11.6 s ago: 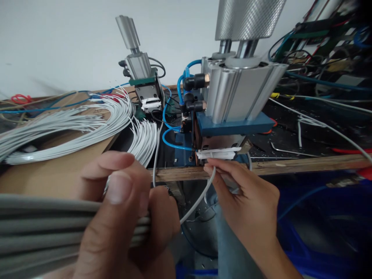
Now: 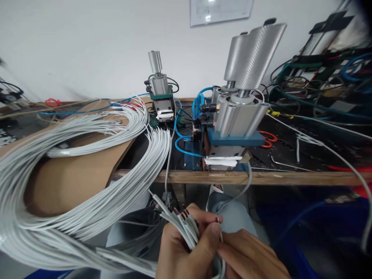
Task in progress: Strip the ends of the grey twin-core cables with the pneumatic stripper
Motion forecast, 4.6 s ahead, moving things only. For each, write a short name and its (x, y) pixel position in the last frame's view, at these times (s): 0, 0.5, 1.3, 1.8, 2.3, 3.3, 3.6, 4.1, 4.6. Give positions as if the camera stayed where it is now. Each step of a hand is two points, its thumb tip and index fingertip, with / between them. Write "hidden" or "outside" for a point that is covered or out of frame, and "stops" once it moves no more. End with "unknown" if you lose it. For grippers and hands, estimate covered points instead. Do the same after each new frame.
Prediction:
bundle of grey twin-core cables: (186, 229) (183, 247) (202, 261) (186, 256) (180, 264) outside (171, 260) (175, 266) (176, 264)
grey twin-core cable: (221, 240) (214, 253) hidden hidden hidden hidden hidden hidden hidden
grey twin-core cable: hidden hidden (210, 263) (217, 259) (210, 266) (200, 261) (198, 259) (200, 256) (200, 254)
left hand: (224, 220)/(222, 222) (213, 238)/(205, 235) (219, 274)/(226, 276) (203, 247)/(206, 258) (209, 265)/(209, 267) outside (195, 256)/(188, 269) (201, 248)/(197, 263) (202, 250)/(198, 265)

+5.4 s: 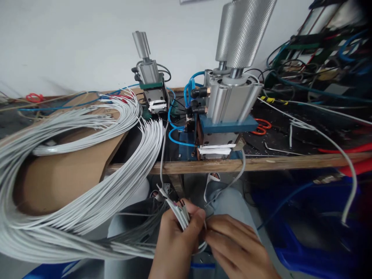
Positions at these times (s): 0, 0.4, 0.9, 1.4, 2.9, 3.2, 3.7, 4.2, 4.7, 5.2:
bundle of grey twin-core cables: (182, 216) (165, 185) (166, 175) (164, 174) (163, 178) (185, 181) (190, 213) (196, 243) (167, 253) (178, 272)
grey twin-core cable: (205, 232) (218, 187) (215, 176) (215, 175) (215, 176) (218, 193) (221, 231) hidden hidden hidden
grey twin-core cable: hidden hidden hidden hidden hidden hidden hidden hidden (220, 259) (206, 259)
left hand: (206, 205)/(196, 221) (188, 165)/(186, 168) (191, 155)/(188, 161) (192, 151)/(188, 159) (194, 153)/(188, 165) (209, 167)/(207, 168) (222, 204)/(216, 202) (210, 249)/(219, 259) (179, 249)/(193, 257) (204, 255)/(206, 259)
right hand: (215, 246)/(198, 239) (224, 182)/(214, 174) (219, 166)/(211, 157) (217, 163)/(211, 156) (215, 165)/(210, 158) (219, 188)/(210, 178) (221, 227)/(211, 222) (232, 250)/(219, 234) (238, 248)/(228, 256) (212, 262)/outside

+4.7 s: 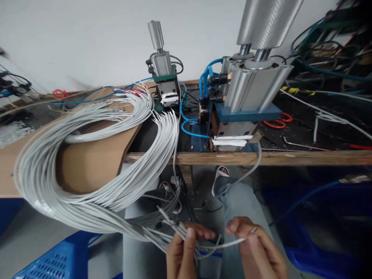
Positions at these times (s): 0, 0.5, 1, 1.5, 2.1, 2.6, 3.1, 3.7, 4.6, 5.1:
bundle of grey twin-core cables: (181, 232) (191, 250) (191, 249) (199, 248) (216, 260) (188, 233) (191, 233) (195, 229) (201, 233) (208, 224)
grey twin-core cable: (232, 243) (218, 242) (220, 246) (221, 251) (218, 242) (215, 235) (214, 228) (216, 227) (222, 225) (225, 216)
left hand: (192, 230)/(205, 239) (216, 238)/(217, 243) (216, 244)/(221, 249) (215, 248)/(224, 253) outside (214, 241)/(209, 244) (212, 222)/(207, 236) (214, 219)/(213, 227) (219, 220)/(217, 230) (226, 213)/(223, 221)
right hand: (251, 235)/(240, 242) (225, 245)/(211, 259) (227, 253)/(217, 238) (230, 251)/(223, 260) outside (215, 238)/(212, 257) (215, 226)/(210, 244) (219, 227)/(215, 247) (224, 225)/(217, 241) (227, 219)/(219, 236)

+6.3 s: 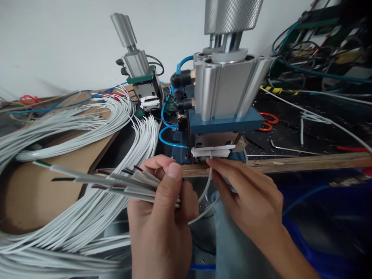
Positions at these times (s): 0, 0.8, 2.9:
bundle of grey twin-core cables: (138, 188) (126, 196) (169, 247)
grey twin-core cable: (208, 184) (204, 184) (208, 253)
left hand: (178, 162)/(173, 166) (177, 165)/(167, 174) (209, 231)/(208, 228)

